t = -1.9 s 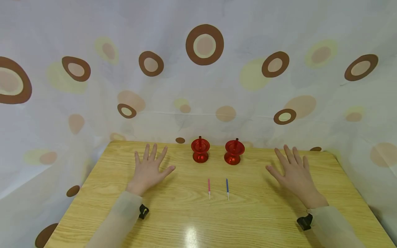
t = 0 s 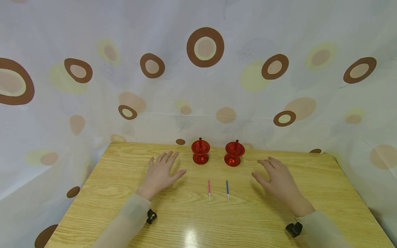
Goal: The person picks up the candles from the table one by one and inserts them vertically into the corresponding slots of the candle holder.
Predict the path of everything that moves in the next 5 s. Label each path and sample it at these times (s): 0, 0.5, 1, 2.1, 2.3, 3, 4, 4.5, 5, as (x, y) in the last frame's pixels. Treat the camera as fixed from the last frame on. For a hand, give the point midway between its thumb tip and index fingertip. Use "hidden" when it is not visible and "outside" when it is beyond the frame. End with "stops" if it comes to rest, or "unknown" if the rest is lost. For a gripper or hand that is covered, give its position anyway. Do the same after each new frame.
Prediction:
left hand: (187, 160) (190, 159) (192, 157) (198, 153) (198, 152) (200, 150) (202, 147) (204, 146) (206, 146)
right hand: (258, 166) (252, 168) (245, 169) (235, 174) (233, 174) (229, 175) (221, 177) (218, 181) (216, 184)

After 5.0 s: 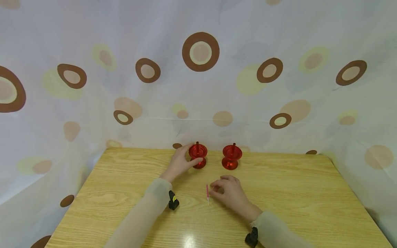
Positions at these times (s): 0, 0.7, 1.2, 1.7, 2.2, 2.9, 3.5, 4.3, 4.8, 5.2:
pink candle: (207, 194) (207, 193) (205, 192) (206, 190) (205, 188) (208, 167) (204, 155) (199, 141) (197, 136) (197, 134)
right hand: (214, 188) (211, 191) (211, 193) (213, 192) (214, 189) (214, 171) (207, 155) (203, 140) (200, 135) (200, 133)

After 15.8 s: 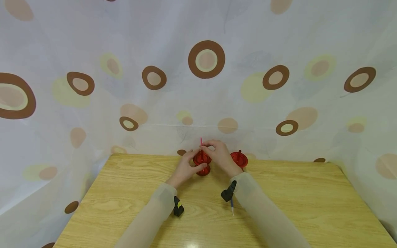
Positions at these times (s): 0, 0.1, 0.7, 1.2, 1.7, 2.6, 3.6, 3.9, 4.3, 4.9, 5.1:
left hand: (208, 155) (208, 155) (207, 155) (204, 155) (202, 159) (199, 171) (199, 179) (198, 180) (201, 180) (213, 188) (218, 190)
right hand: (205, 146) (205, 146) (208, 145) (215, 149) (223, 155) (238, 170) (253, 178) (256, 179) (258, 178) (259, 173) (259, 171)

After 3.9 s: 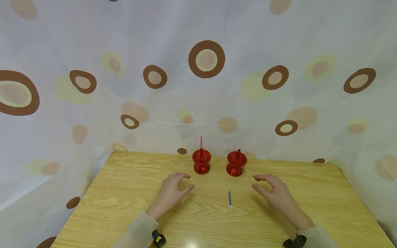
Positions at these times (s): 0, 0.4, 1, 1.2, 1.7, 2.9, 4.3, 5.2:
left hand: (197, 178) (200, 179) (212, 187) (216, 189) (225, 194) (232, 197) (232, 199) (227, 200)
right hand: (255, 178) (257, 177) (258, 172) (257, 170) (255, 166) (250, 156) (243, 156) (241, 156)

